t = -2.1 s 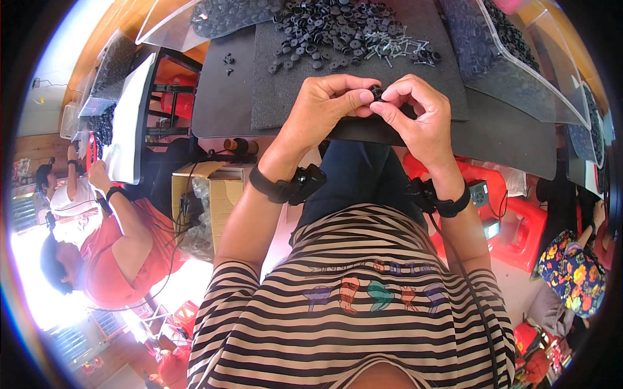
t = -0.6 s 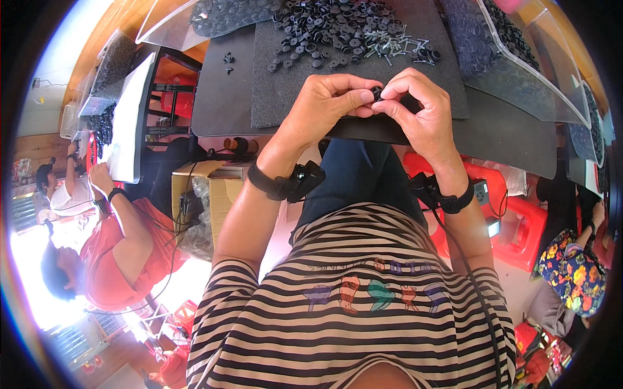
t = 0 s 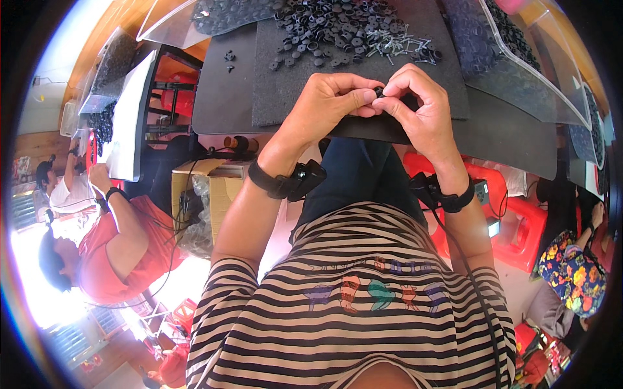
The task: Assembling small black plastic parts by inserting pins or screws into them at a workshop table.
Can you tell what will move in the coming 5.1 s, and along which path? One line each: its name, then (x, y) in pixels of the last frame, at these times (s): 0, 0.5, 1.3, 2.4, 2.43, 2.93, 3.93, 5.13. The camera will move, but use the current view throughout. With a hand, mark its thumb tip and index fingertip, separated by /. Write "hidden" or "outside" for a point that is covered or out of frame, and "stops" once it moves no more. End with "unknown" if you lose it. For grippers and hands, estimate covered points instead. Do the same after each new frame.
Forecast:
left hand: (371, 91)/(377, 88) (371, 95)/(377, 89) (379, 119)/(379, 98) (368, 99)/(378, 91) (368, 99)/(376, 89) (367, 101)/(366, 80) (364, 92)/(368, 77) (374, 93)/(374, 73)
right hand: (379, 100)/(389, 97) (377, 104)/(380, 86) (378, 105)/(381, 93) (375, 105)/(388, 82) (374, 106)/(386, 82) (373, 109)/(379, 89) (369, 109)/(377, 87) (370, 111)/(380, 94)

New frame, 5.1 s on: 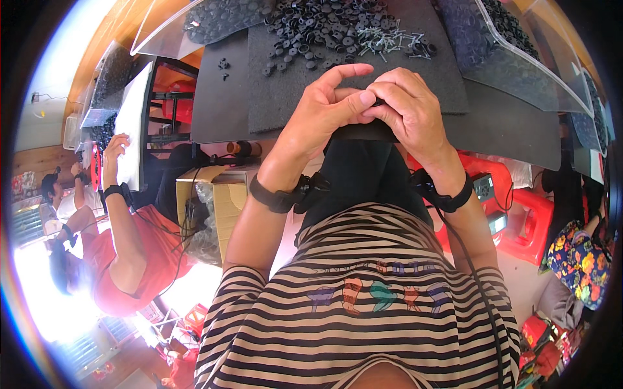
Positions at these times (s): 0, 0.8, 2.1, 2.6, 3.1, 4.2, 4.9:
left hand: (367, 92)/(368, 72) (352, 76)/(367, 70) (365, 87)/(369, 71) (361, 90)/(369, 71) (362, 91)/(369, 67) (169, 5)/outside (333, 50)/(337, 25)
right hand: (365, 111)/(374, 93) (371, 104)/(389, 94) (365, 110)/(375, 95) (365, 110)/(371, 96) (370, 103)/(375, 86) (387, 87)/(387, 72) (439, 85)/(440, 75)

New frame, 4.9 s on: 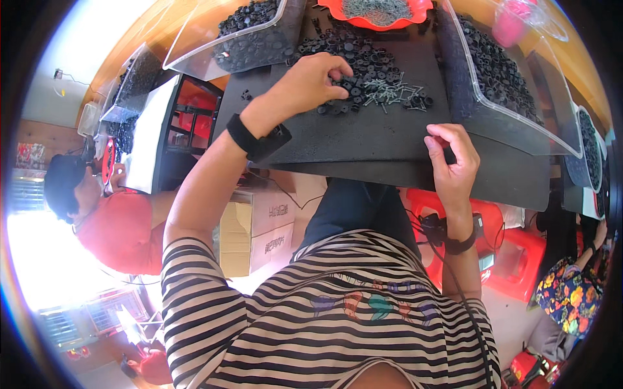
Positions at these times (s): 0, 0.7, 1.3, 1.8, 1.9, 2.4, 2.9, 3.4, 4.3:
small black plastic wheel: hidden hidden hidden (339, 109) (338, 110) (358, 123) (379, 137) (384, 131) (385, 131)
left hand: (344, 96)/(350, 74) (386, 101)/(384, 98) (403, 145)/(404, 145) (337, 117)/(335, 103) (340, 120)/(339, 105) (340, 115)/(339, 106) (378, 145)/(383, 133) (381, 137)/(385, 123) (381, 135)/(385, 119)
right hand: (430, 136)/(432, 127) (425, 137)/(430, 126) (410, 153)/(415, 145) (422, 136)/(424, 134) (422, 136)/(424, 135) (422, 136)/(426, 134) (409, 132)/(411, 128) (400, 134)/(397, 125) (396, 134)/(397, 130)

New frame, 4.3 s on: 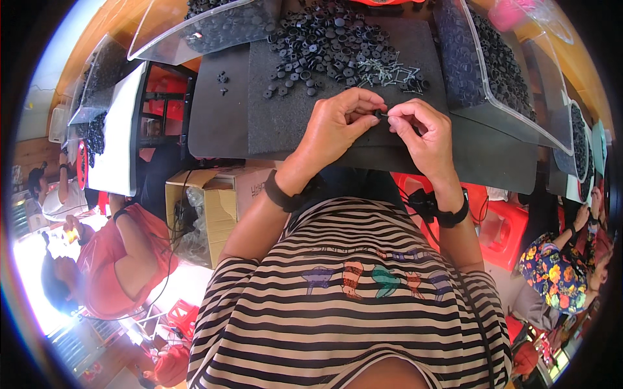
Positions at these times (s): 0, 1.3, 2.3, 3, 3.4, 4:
small black plastic wheel: (379, 115) hidden (385, 113) (386, 111) (392, 107) (398, 102)
small silver metal pin: (386, 116) hidden (386, 109) (386, 107) (393, 103) (395, 98)
left hand: (374, 119)/(378, 101) (381, 116)/(391, 95) (341, 26)/(341, 4) (321, 77)/(340, 59) (330, 88)/(336, 74) (336, 80)/(334, 73)
right hand: (391, 119)/(392, 115) (388, 106)/(396, 91) (383, 114)/(384, 106) (382, 114)/(385, 106) (391, 112)/(394, 106) (397, 108)/(402, 96)

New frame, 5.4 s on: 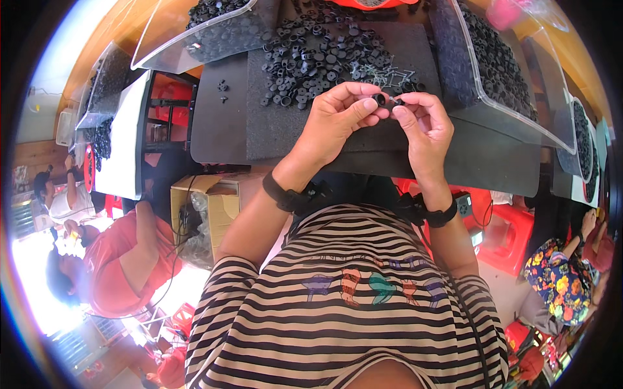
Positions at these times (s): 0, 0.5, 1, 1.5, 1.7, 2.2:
small black plastic wheel: (398, 103) (397, 102) (391, 106) (386, 108) stops
right hand: (395, 108)/(401, 97) (392, 109)/(400, 98) (386, 111)/(396, 101) (384, 113)/(392, 103) (383, 113)/(393, 106) (380, 117)/(391, 109)

